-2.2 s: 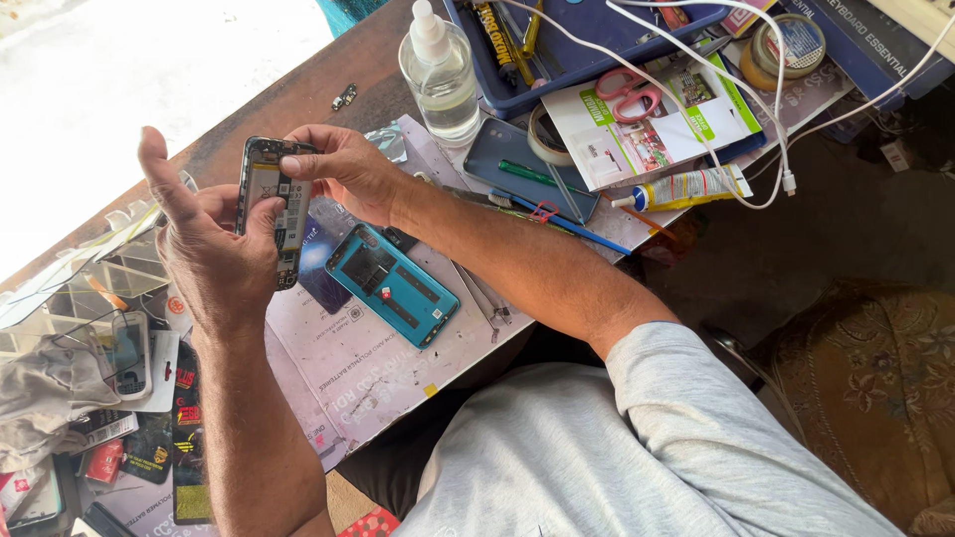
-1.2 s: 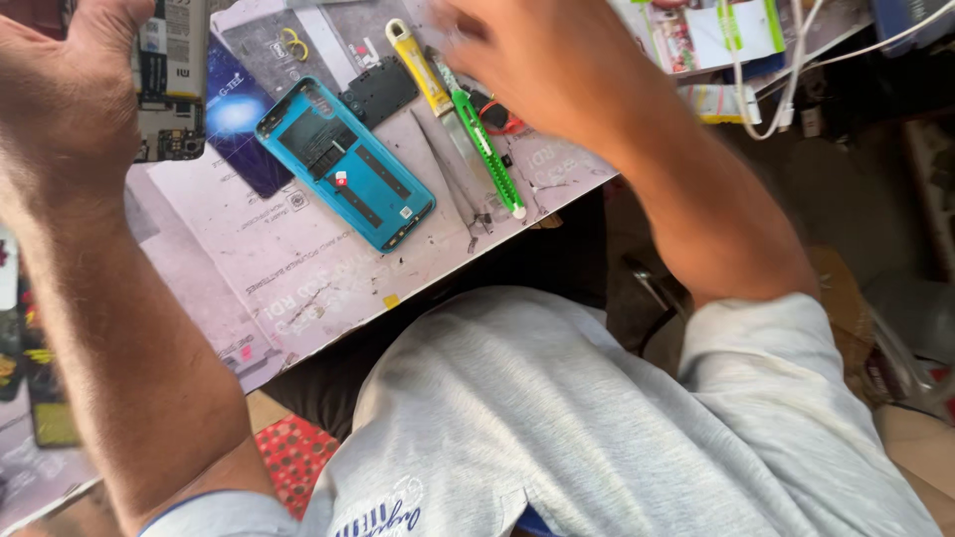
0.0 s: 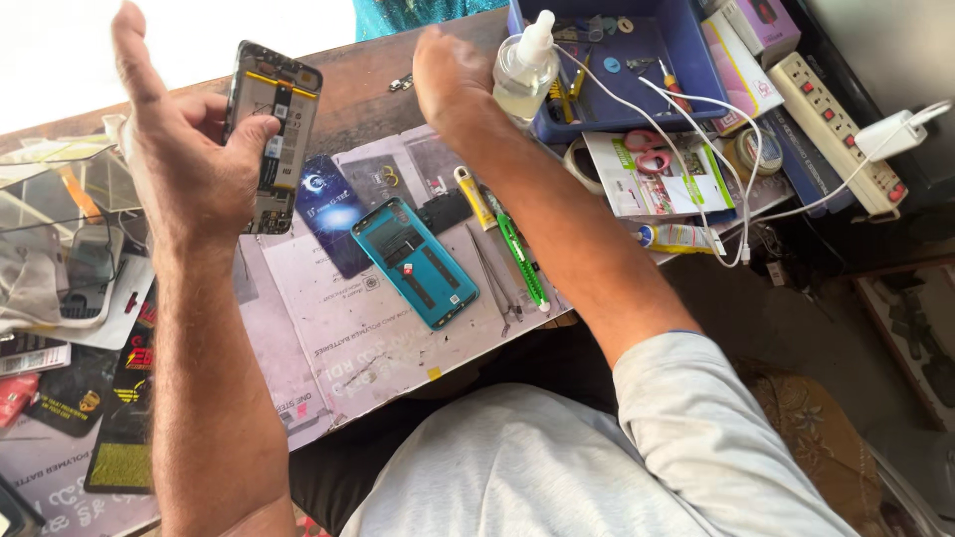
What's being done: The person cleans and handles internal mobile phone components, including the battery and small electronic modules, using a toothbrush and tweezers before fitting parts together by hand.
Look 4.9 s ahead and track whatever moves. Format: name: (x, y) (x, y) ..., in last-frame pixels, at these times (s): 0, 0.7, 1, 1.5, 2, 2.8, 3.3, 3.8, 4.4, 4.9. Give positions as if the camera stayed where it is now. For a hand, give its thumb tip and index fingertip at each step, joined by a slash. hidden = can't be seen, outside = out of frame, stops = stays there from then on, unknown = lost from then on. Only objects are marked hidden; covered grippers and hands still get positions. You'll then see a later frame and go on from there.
opened smartphone with exposed battery: (272, 139) (268, 147) (286, 155) (328, 267) (330, 415) (300, 407) (323, 430) (308, 408) (399, 452) (406, 426)
left hand: (260, 129)/(116, 11) (268, 120)/(103, 11) (279, 136)/(140, 44) (335, 252)/(282, 143) (326, 389)/(284, 319) (298, 438)/(196, 391) (317, 440)/(284, 390) (316, 436)/(263, 418) (396, 427)/(396, 405) (364, 420)/(372, 392)
right hand: (432, 55)/(436, 49) (428, 69)/(440, 40) (414, 108)/(416, 79) (371, 221)/(354, 153) (380, 385)/(363, 367) (420, 429)/(410, 384) (425, 407)/(423, 398) (375, 417)/(374, 369) (419, 408)/(380, 372) (419, 419)/(402, 384)

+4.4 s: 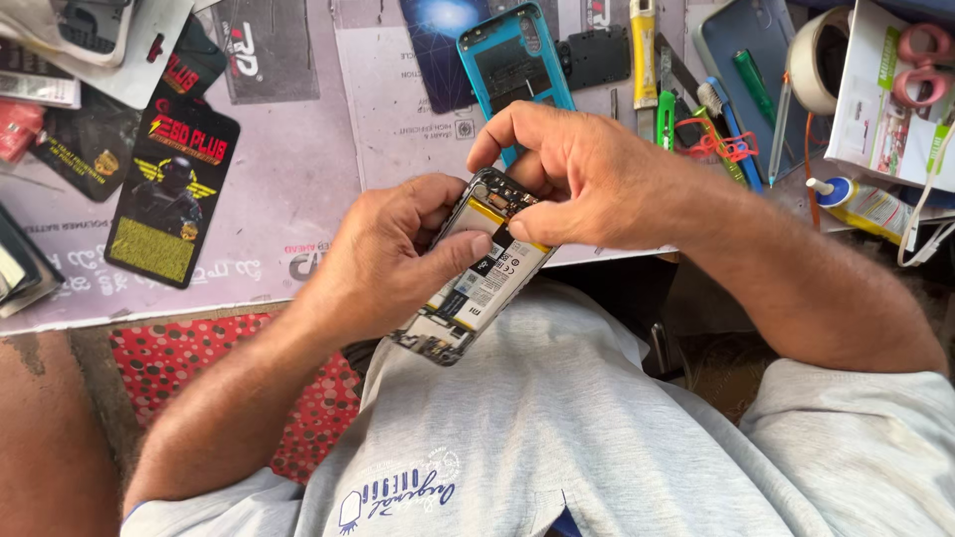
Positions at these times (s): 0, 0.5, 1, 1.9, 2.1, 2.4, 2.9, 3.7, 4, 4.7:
opened smartphone with exposed battery: (475, 268) (488, 241) (485, 237) (478, 230) (476, 226) (473, 225) (469, 227) (471, 228) (472, 229) (480, 235)
left hand: (484, 240)/(484, 213) (440, 215)/(455, 183) (440, 213)/(452, 194) (440, 204)/(447, 188) (443, 201)/(448, 185) (445, 199)/(451, 182) (444, 198)/(449, 184) (441, 196)/(445, 182) stops
right hand: (517, 230)/(479, 164) (503, 238)/(495, 189) (495, 235)/(489, 194) (485, 214)/(481, 178) (471, 205)/(477, 176) (468, 197)/(478, 183) (471, 197)/(477, 184) (466, 196)/(470, 181) stops

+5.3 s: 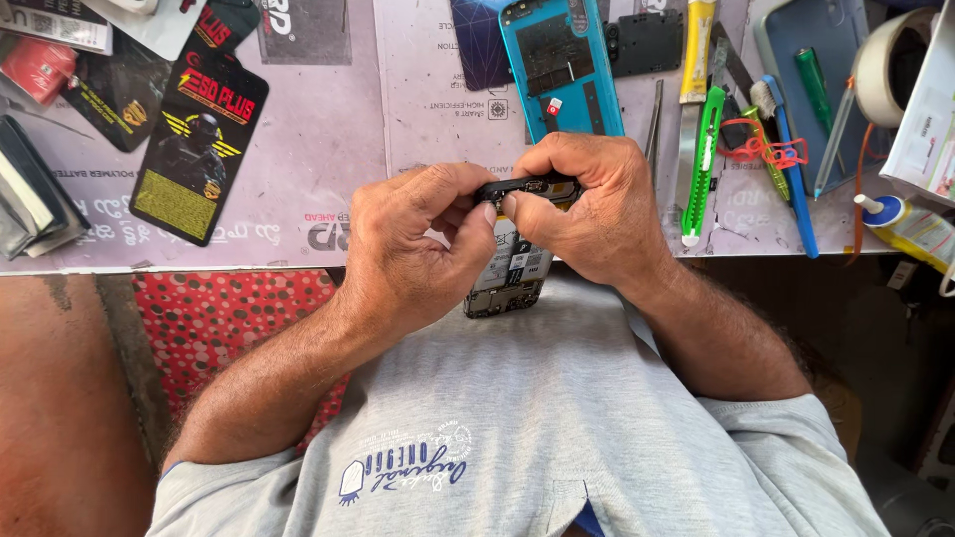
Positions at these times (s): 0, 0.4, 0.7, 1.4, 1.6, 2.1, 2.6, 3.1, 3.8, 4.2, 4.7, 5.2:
opened smartphone with exposed battery: (512, 249) (506, 261) (504, 266) (507, 266) (507, 264) (510, 263) (507, 257) (508, 257) (508, 241) (508, 192) (465, 161) (455, 164)
left hand: (482, 207)/(490, 183) (487, 215)/(490, 200) (486, 219)/(488, 206) (492, 220)/(490, 209) (492, 217)/(488, 208) (496, 216)/(491, 209) (481, 212)/(489, 189) (486, 210)/(492, 189) (478, 176)/(482, 175) (497, 225)/(450, 112) (477, 211)/(480, 128) (442, 210)/(518, 154)
right hand: (512, 202)/(515, 190) (512, 209)/(518, 200) (512, 215)/(517, 202) (514, 215)/(516, 206) (514, 214)/(516, 205) (517, 212)/(520, 207) (521, 208)/(522, 191) (516, 201)/(521, 187) (528, 199)/(499, 170) (549, 159)/(525, 115) (561, 167)/(560, 111) (791, 127)/(829, 89)

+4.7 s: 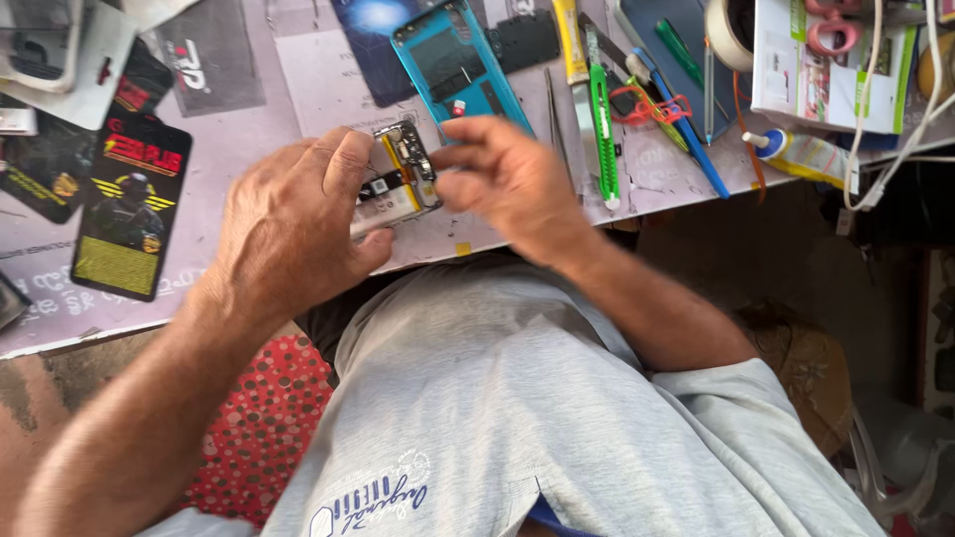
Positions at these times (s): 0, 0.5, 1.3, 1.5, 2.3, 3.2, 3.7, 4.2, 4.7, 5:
opened smartphone with exposed battery: (355, 186) (354, 194) (340, 161) stops
small black phone speaker module: (627, 103) (627, 103) (627, 103) (627, 103) (588, 71) (578, 54) (525, 62) (449, 160) (412, 210) (418, 212)
red rubber band loop: (630, 106) (630, 106) (617, 106) (606, 107) hidden hidden (582, 80) stops
left hand: (385, 231)/(366, 157) (358, 238)/(415, 176) (341, 207)/(412, 168) (407, 184)/(446, 148) (544, 165)/(580, 114) (554, 77)/(559, 14) (506, 36)/(507, 32) (402, 177)/(401, 166) (375, 242)/(366, 228) (377, 252)/(370, 243)
right hand: (451, 178)/(443, 133) (629, 108)/(647, 72) (628, 90)/(632, 76) (610, 90)/(615, 78) (577, 82)/(602, 65) (573, 44)/(581, 35) (531, 106)/(557, 27) (467, 151)/(476, 146) (441, 192)/(436, 203) (439, 196)/(435, 206)

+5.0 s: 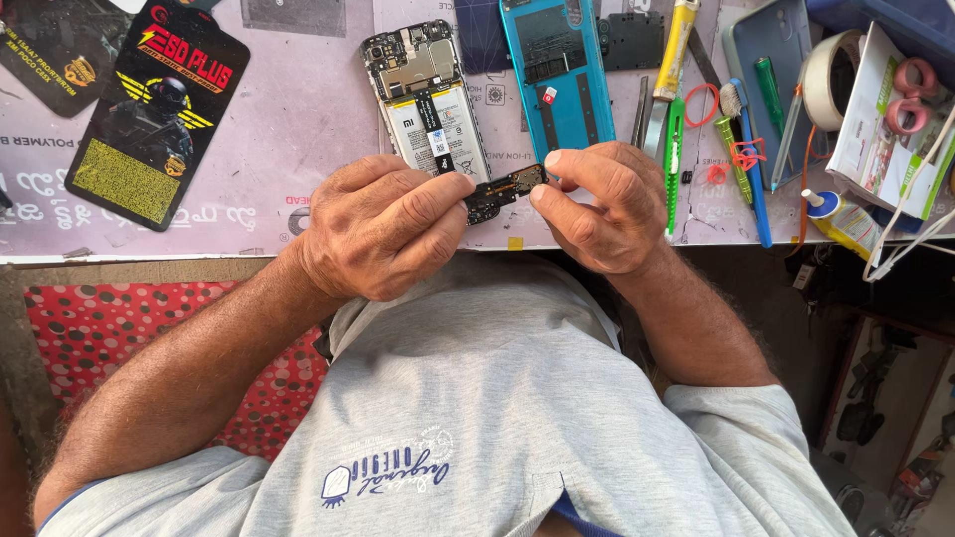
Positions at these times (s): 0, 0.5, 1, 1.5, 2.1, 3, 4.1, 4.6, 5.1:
small black phone speaker module: (503, 192) (482, 172) (400, 124) (386, 66) (427, 57) (487, 107) (495, 123) (488, 122) (500, 127)
left hand: (457, 226)/(456, 215) (430, 200)/(432, 190) (405, 148)/(389, 98) (398, 96)/(377, 58) (429, 89)/(414, 39) (469, 135)/(479, 84) (469, 131)/(478, 95) (461, 127)/(468, 91) (473, 148)/(487, 90)
right hand: (529, 181)/(535, 193) (510, 183)/(507, 139) (485, 164)/(503, 95) (530, 186)/(604, 105) (457, 238)/(470, 171) (508, 137)/(533, 103) (498, 140)/(530, 84) (505, 158)/(527, 114) (535, 148)/(529, 118)

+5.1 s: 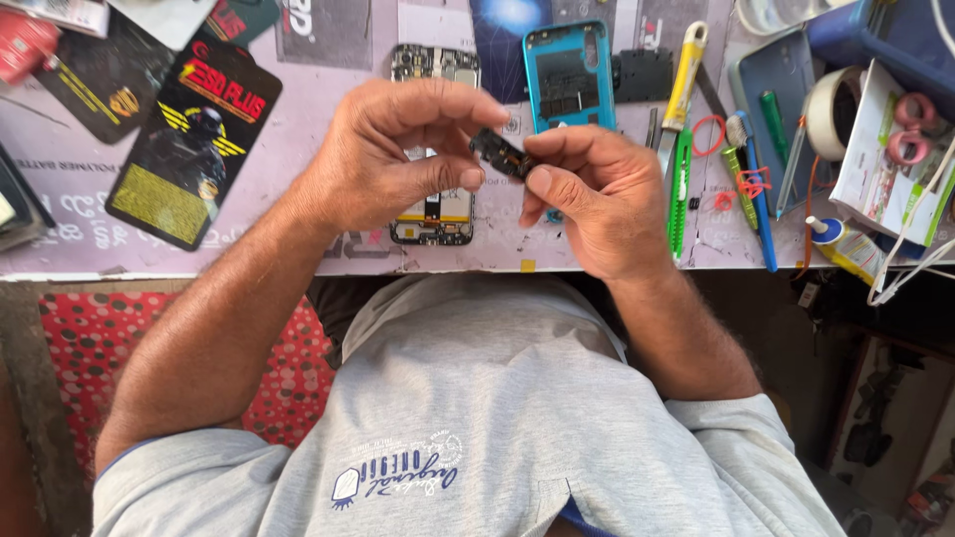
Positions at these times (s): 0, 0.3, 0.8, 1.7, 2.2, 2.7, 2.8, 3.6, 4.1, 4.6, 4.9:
small black phone speaker module: (504, 155) (497, 154) (493, 150) (584, 114) (556, 80) (558, 140) (556, 145) (557, 150) (567, 152) (549, 130) (544, 134)
left hand: (479, 174)/(493, 121) (478, 177)/(492, 124) (488, 171)/(494, 128) (587, 117)/(591, 102) (548, 85)/(548, 72) (555, 147)/(567, 127) (557, 154)/(568, 132) (558, 159)/(567, 143) (576, 173)/(579, 144) (540, 135)/(556, 123) (532, 132)/(545, 124)
right hand: (539, 174)/(533, 146) (535, 172)/(526, 149) (526, 163)/(508, 153) (619, 109)/(584, 116) (628, 143)/(614, 124) (587, 163)/(567, 140) (587, 158)/(561, 147) (574, 153)/(558, 148) (575, 154)/(563, 147) (570, 174)/(576, 163) (583, 164)/(590, 151)

